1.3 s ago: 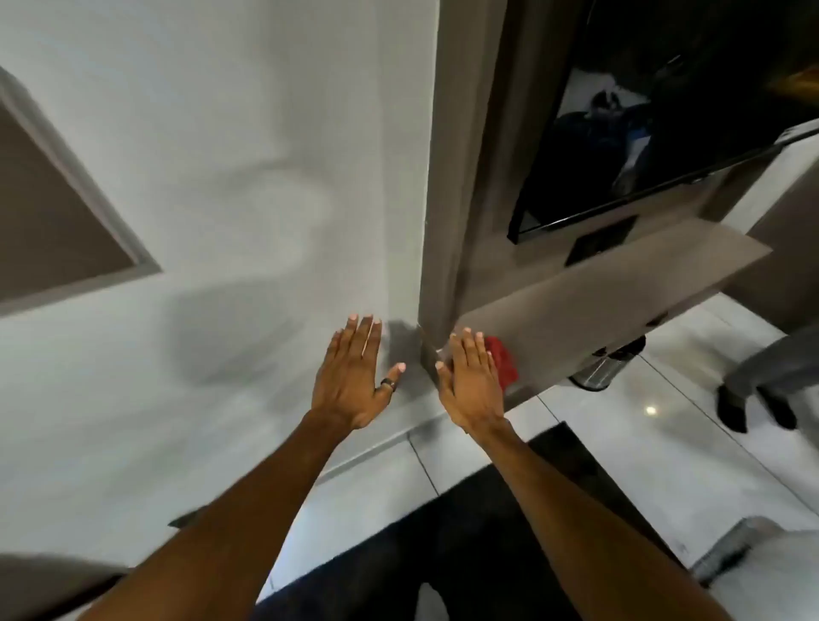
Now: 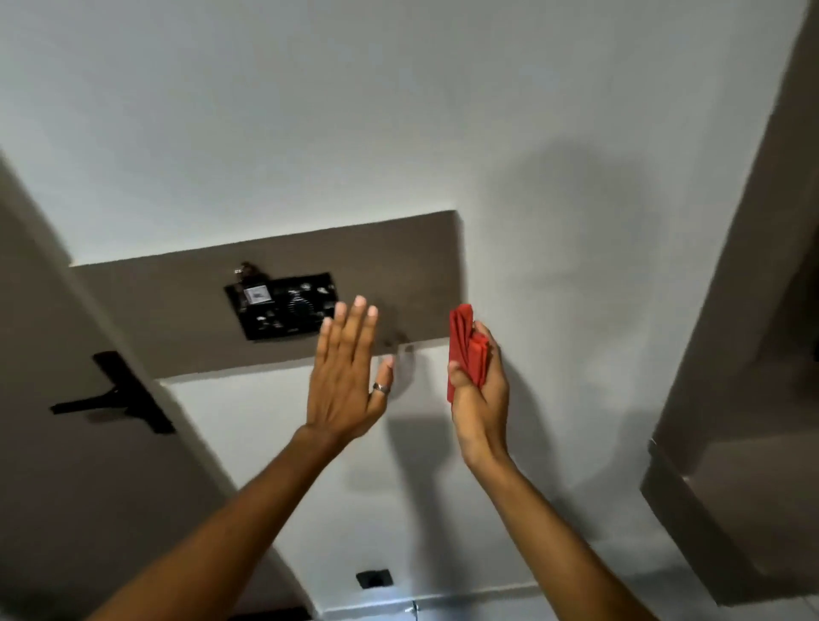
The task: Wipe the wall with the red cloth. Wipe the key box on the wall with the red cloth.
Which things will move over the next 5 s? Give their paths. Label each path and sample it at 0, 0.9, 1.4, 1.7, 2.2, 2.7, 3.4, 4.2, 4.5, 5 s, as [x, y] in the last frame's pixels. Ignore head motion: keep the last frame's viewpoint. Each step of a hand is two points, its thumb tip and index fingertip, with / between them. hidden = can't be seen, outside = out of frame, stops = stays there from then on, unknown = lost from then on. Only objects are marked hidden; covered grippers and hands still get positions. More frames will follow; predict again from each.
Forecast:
red cloth: [467, 348] [255, 283] [255, 290] [253, 289] [258, 300] [258, 299] [265, 298] [281, 272] [266, 287] [268, 292]
left hand: [387, 359]/[367, 309] [203, 285]/[167, 246] [207, 289]/[171, 251] [206, 290]/[173, 252] [208, 293]/[175, 254] stops
right hand: [452, 369]/[471, 322] [279, 304]/[275, 268] [284, 308]/[278, 272] [282, 303]/[281, 266] [285, 318]/[276, 284] [278, 322]/[276, 286] [282, 318]/[280, 283] [298, 281]/[314, 245] [275, 306]/[289, 272] [288, 309]/[287, 282]

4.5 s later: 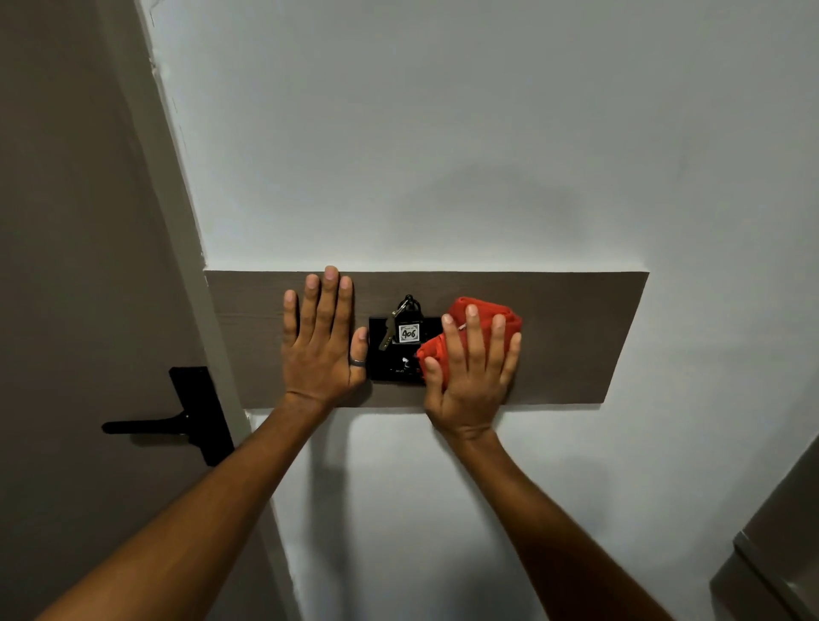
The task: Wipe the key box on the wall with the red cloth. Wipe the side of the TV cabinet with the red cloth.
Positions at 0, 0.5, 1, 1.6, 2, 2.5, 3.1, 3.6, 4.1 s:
red cloth: [471, 333] [472, 340] [417, 352] [441, 365] [460, 352] [461, 363] [531, 380] outside outside
left hand: [357, 323]/[338, 276] [358, 323]/[340, 275] [357, 323]/[337, 277] [354, 325]/[336, 277] [355, 325]/[335, 277] [355, 326]/[337, 279] [442, 419]/[433, 370] [759, 564]/[723, 513] [800, 552]/[755, 497]
right hand: [436, 348]/[454, 312] [446, 353]/[451, 323] [383, 367]/[400, 332] [413, 387]/[414, 356] [431, 375]/[437, 338] [437, 382]/[438, 351] [546, 383]/[537, 355] outside outside

